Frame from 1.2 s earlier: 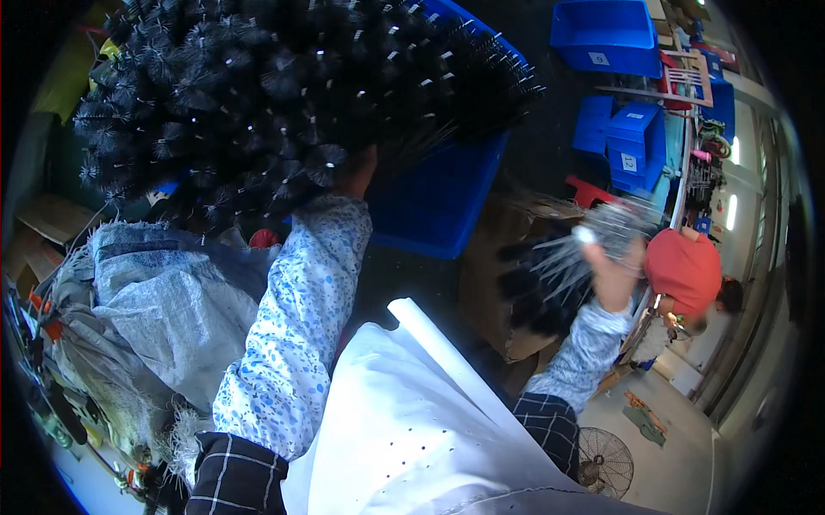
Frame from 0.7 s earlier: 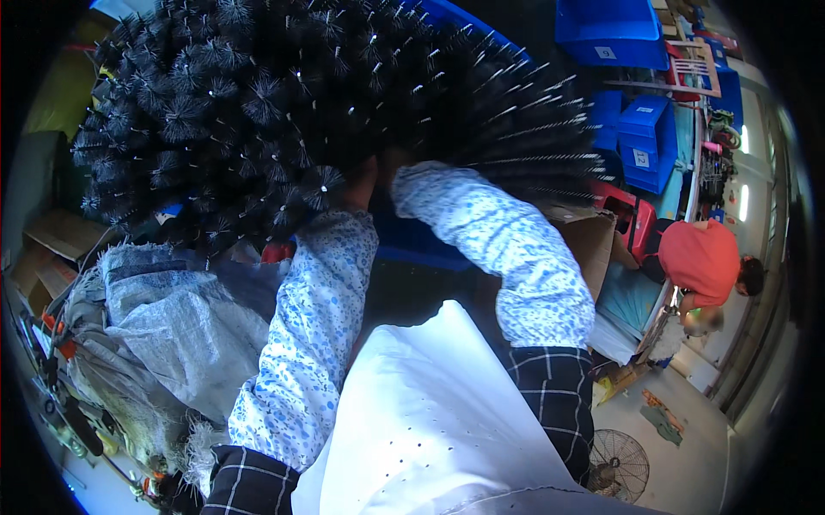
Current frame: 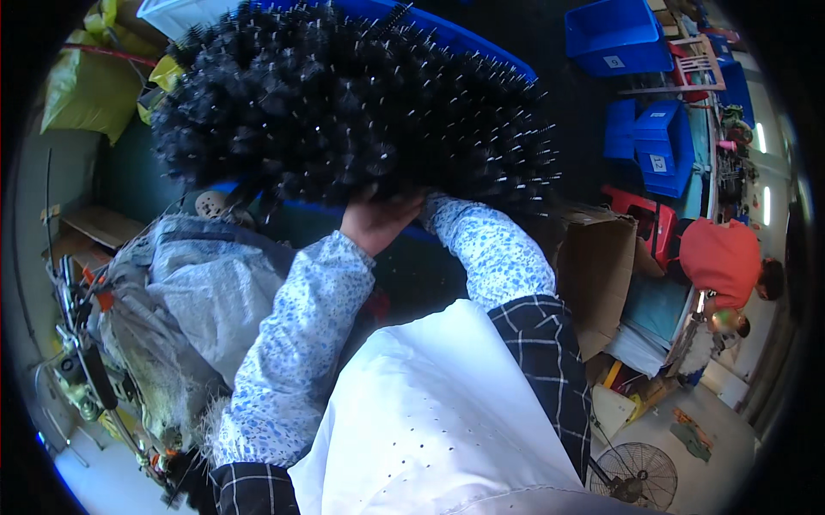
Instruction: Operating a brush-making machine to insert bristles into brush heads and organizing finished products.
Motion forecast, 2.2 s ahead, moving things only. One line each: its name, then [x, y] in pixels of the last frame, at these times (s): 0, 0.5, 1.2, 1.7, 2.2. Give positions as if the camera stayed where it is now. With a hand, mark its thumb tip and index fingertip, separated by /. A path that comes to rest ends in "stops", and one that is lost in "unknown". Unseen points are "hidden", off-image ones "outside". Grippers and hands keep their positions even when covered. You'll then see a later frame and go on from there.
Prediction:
large bundle of black wire-stem brushes: [351, 109] [282, 128] stops
left hand: [378, 184]/[396, 186] [143, 455]/[137, 418] outside/[265, 505] [273, 512]/[266, 504] [246, 504]/[234, 493]
right hand: [388, 186]/[387, 175] [396, 192]/[386, 179] [242, 463]/[192, 448] [259, 482]/[210, 481] [264, 485]/[227, 488]

